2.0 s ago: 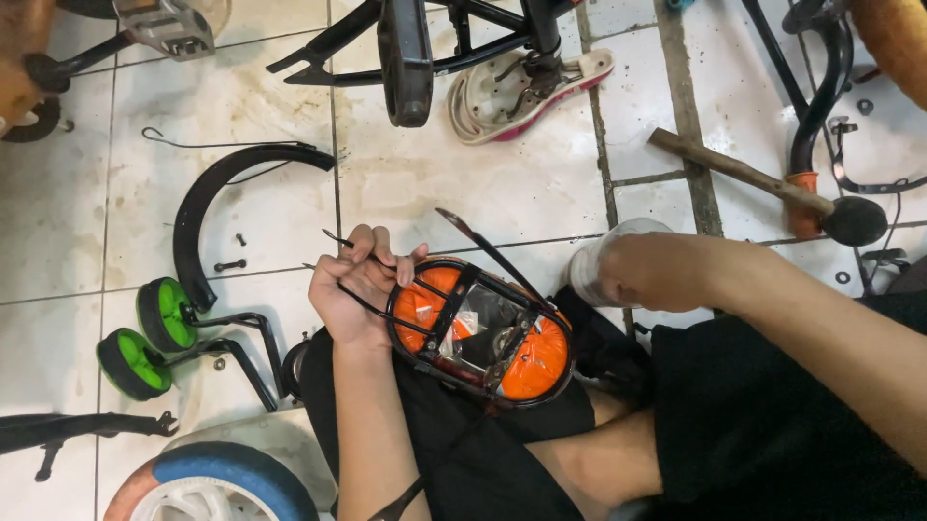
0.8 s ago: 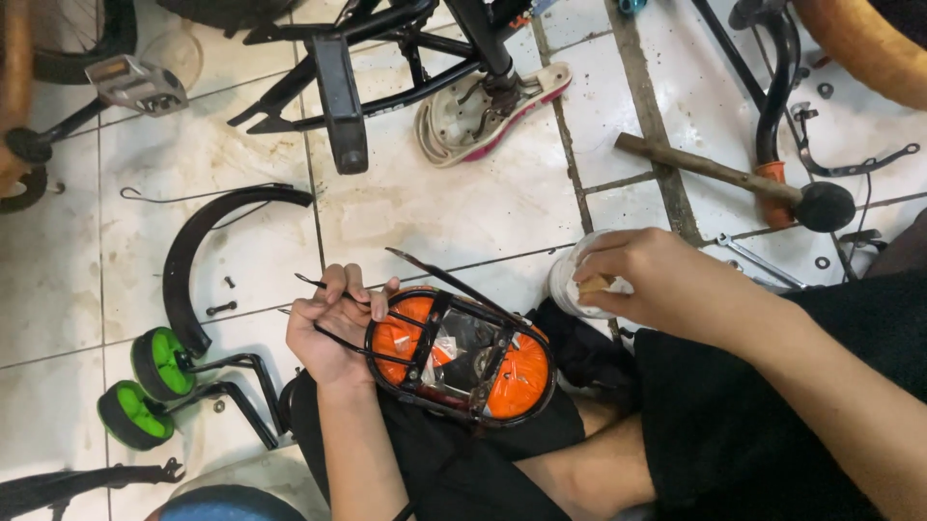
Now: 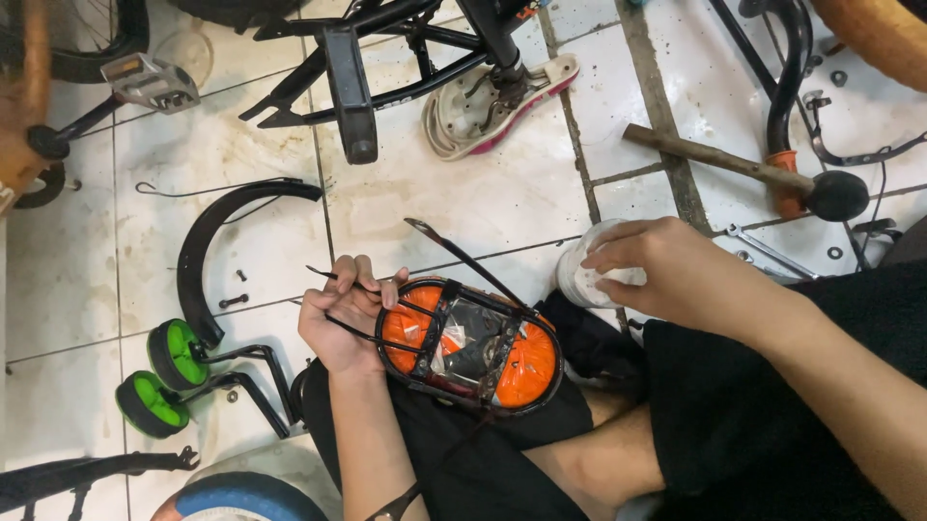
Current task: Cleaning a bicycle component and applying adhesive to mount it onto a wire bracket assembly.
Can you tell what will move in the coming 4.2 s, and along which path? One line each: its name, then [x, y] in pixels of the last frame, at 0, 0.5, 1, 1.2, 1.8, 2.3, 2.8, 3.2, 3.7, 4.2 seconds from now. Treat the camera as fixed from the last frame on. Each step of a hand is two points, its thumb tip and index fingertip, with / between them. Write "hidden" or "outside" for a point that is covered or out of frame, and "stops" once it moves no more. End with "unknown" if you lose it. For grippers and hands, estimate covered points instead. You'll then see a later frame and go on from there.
black wire bike rack with orange pad: [469, 346] [470, 344] [467, 344] [467, 344] [474, 370] [476, 371] [478, 345] [476, 344] [468, 342] [466, 349]
small yellow sponge piece: [596, 278] [593, 279] [602, 282] [603, 275] [611, 266] [607, 267] [610, 268] [613, 265] [514, 363] [495, 366]
left hand: [328, 290]/[338, 290] [329, 291]/[339, 291] [326, 289]/[337, 289] [326, 289]/[336, 289] [312, 299]/[337, 338] [285, 282]/[335, 327] [319, 253]/[345, 296] [319, 253]/[347, 296] [311, 258]/[348, 292] [303, 265]/[342, 301]
right hand: [613, 292]/[589, 266] [607, 289]/[600, 279] [622, 290]/[595, 285] [620, 286]/[597, 277] [623, 279]/[598, 262] [620, 283]/[603, 272] [616, 285]/[590, 270] [615, 277]/[599, 267] [530, 387]/[518, 367] [506, 380]/[505, 376]

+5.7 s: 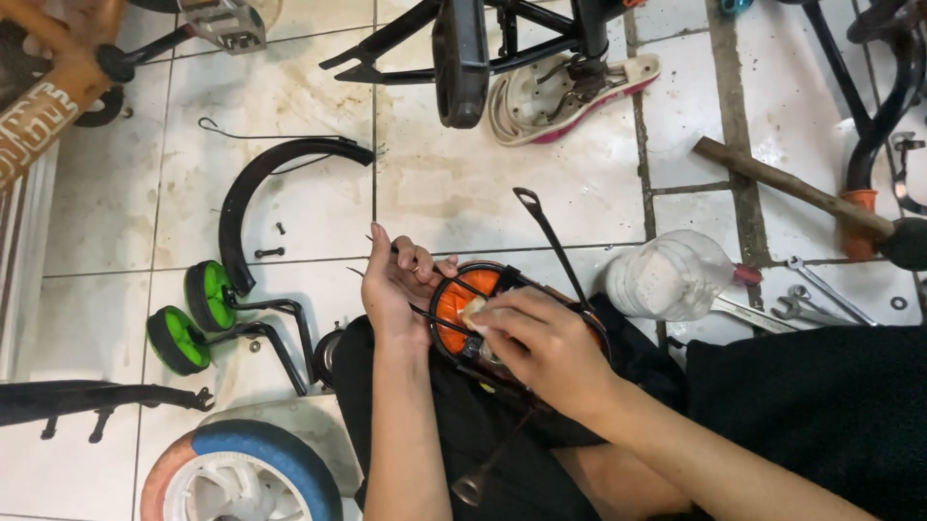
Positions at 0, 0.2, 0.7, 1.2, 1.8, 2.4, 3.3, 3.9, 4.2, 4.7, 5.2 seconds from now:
black wire bike rack with orange pad: [507, 330] [508, 325] [508, 326] [506, 332] [512, 329] [513, 328] [532, 331] [533, 328] [531, 325] stops
small yellow sponge piece: [474, 311] [477, 320] [473, 328] [490, 303] [520, 272] [540, 277] [610, 315] [620, 317] [634, 324] [630, 334] [628, 362]
left hand: [364, 223]/[397, 267] [371, 221]/[401, 264] [369, 223]/[399, 269] [373, 228]/[401, 270] [390, 224]/[412, 264] [394, 224]/[413, 260] [388, 225]/[415, 264] [387, 225]/[418, 263] [382, 230]/[411, 266] [381, 222]/[403, 262] [390, 219]/[409, 257]
right hand: [478, 324]/[473, 318] [482, 326]/[478, 327] [483, 339]/[471, 338] [498, 331]/[485, 310] [521, 290]/[516, 284] [542, 296]/[543, 290] [617, 342]/[608, 319] [626, 339]/[622, 316] [635, 347]/[630, 320] [624, 354]/[618, 332] [624, 371]/[618, 362]

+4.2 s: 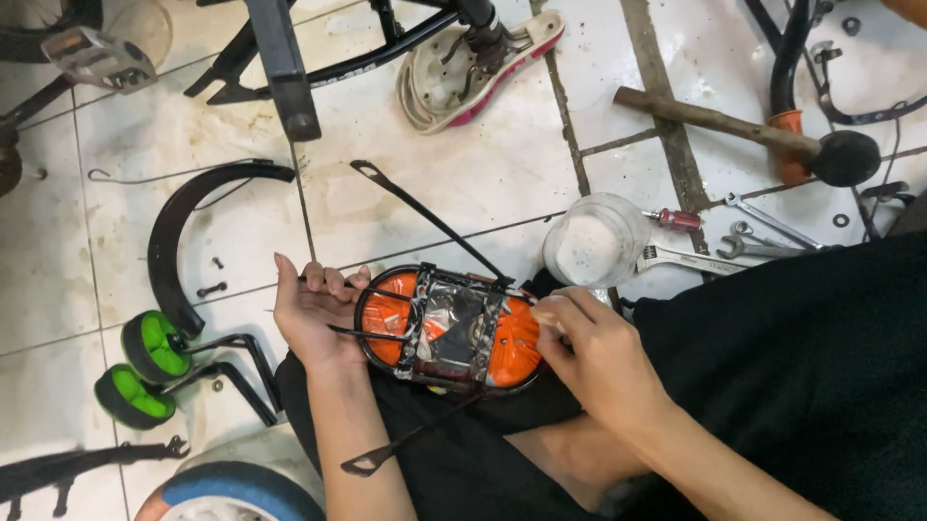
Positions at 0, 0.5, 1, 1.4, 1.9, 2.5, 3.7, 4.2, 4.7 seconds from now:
small yellow sponge piece: [543, 313] [546, 322] [543, 353] [519, 379] [507, 384] [490, 391] [497, 389] [525, 355] [430, 376]
left hand: [272, 258]/[308, 290] [269, 250]/[305, 285] [275, 245]/[308, 280] [285, 256]/[312, 282] [289, 258]/[309, 285] [287, 272]/[309, 290] [276, 283]/[307, 302] [269, 269]/[306, 302] [230, 279]/[299, 312]
right hand: [548, 336]/[537, 309] [542, 343]/[533, 322] [541, 362]/[531, 355] [530, 391]/[513, 376] [519, 397]/[506, 379] [501, 413]/[489, 398] [507, 405]/[504, 391] [527, 364]/[524, 353] [447, 373]/[434, 375]

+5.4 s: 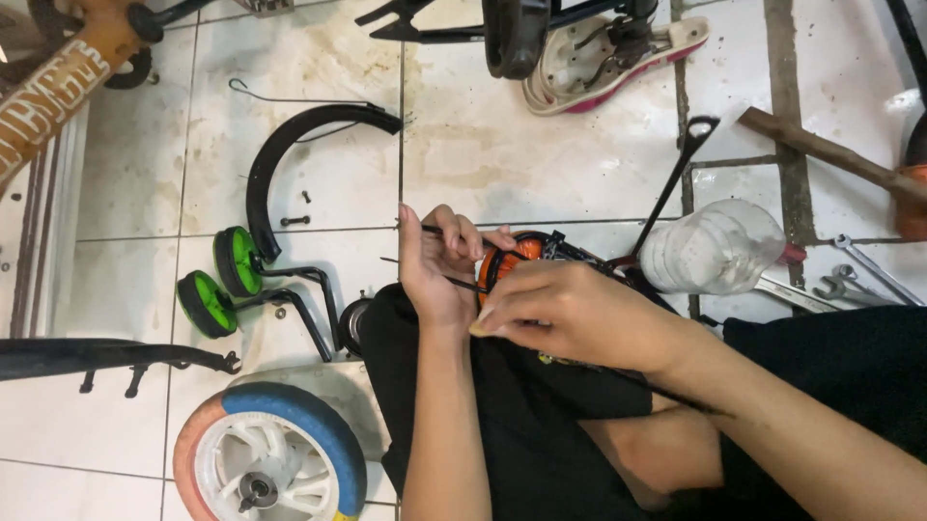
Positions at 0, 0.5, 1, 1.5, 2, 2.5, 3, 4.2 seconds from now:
black wire bike rack with orange pad: [553, 282] [550, 293] [550, 300] [551, 305] [560, 303] [562, 301] [560, 300] [566, 294]
small yellow sponge piece: [479, 327] [505, 346] [494, 306] [542, 266] [501, 286] [543, 242] [567, 244] [696, 266]
left hand: [393, 206]/[444, 250] [396, 208]/[444, 252] [390, 212]/[440, 255] [393, 218]/[449, 257] [408, 219]/[483, 232] [410, 219]/[486, 239] [406, 222]/[477, 241] [393, 206]/[428, 230]
right hand: [491, 329]/[492, 337] [521, 354]/[514, 360] [509, 315]/[506, 322] [548, 276]/[540, 269] [509, 295]/[501, 299] [552, 248]/[543, 241] [580, 259]/[565, 250] [694, 348]/[682, 328]

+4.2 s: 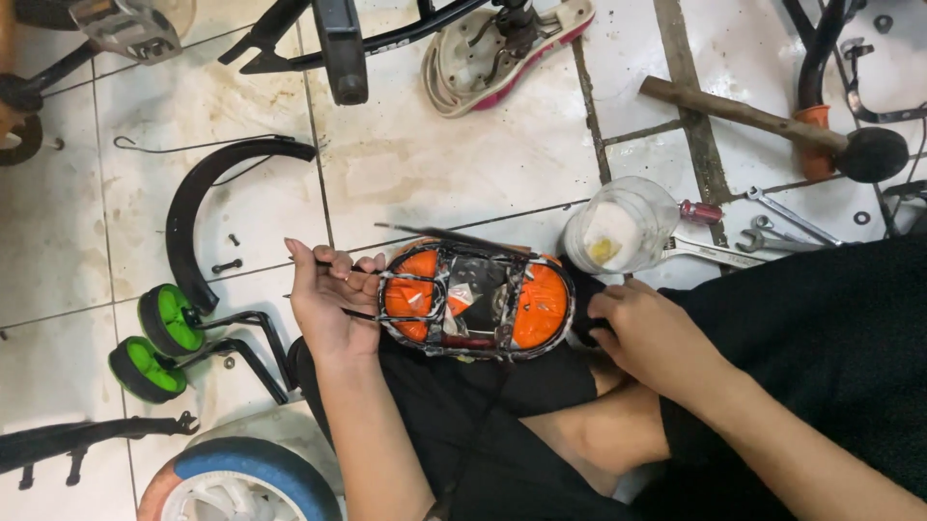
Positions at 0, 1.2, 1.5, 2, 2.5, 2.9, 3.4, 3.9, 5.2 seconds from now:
black wire bike rack with orange pad: [475, 300] [421, 308] [418, 306] [417, 312] [417, 309] [420, 311] [415, 320] [429, 317] [435, 320]
black cloth rag: [587, 307] [525, 323] [512, 297] [506, 297] [498, 286] [521, 305] [521, 325] [526, 336] [516, 330]
left hand: [280, 243]/[324, 260] [219, 278]/[260, 291] [212, 280]/[256, 290] [214, 278]/[259, 289] [208, 277]/[260, 290] [206, 282]/[263, 287] [280, 256]/[332, 280] [296, 242]/[352, 266] [315, 247]/[360, 270]
right hand: [601, 333]/[590, 315] [512, 369]/[495, 339] [509, 303]/[507, 286] [507, 307]/[508, 298] [496, 287]/[505, 278] [513, 291]/[513, 285] [520, 315]/[511, 281] [522, 314]/[512, 289] [496, 345]/[489, 335]

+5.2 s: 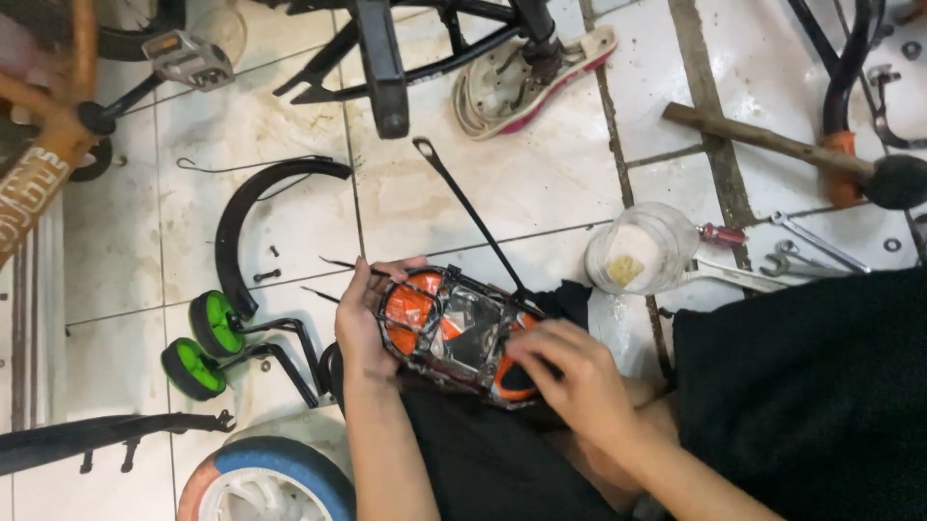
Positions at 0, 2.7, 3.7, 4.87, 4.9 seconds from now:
black wire bike rack with orange pad: [462, 334] [431, 402] [445, 411] [478, 399] [478, 398]
black cloth rag: [539, 347] [503, 372] [534, 380] [501, 352] [506, 356]
left hand: [356, 262]/[395, 284] outside [321, 419]/[377, 419] [374, 422]/[429, 409] [374, 419]/[427, 406]
right hand: [519, 361]/[513, 351] [475, 368]/[478, 372] [508, 398]/[505, 382] [516, 365]/[506, 340] [521, 363]/[511, 338]

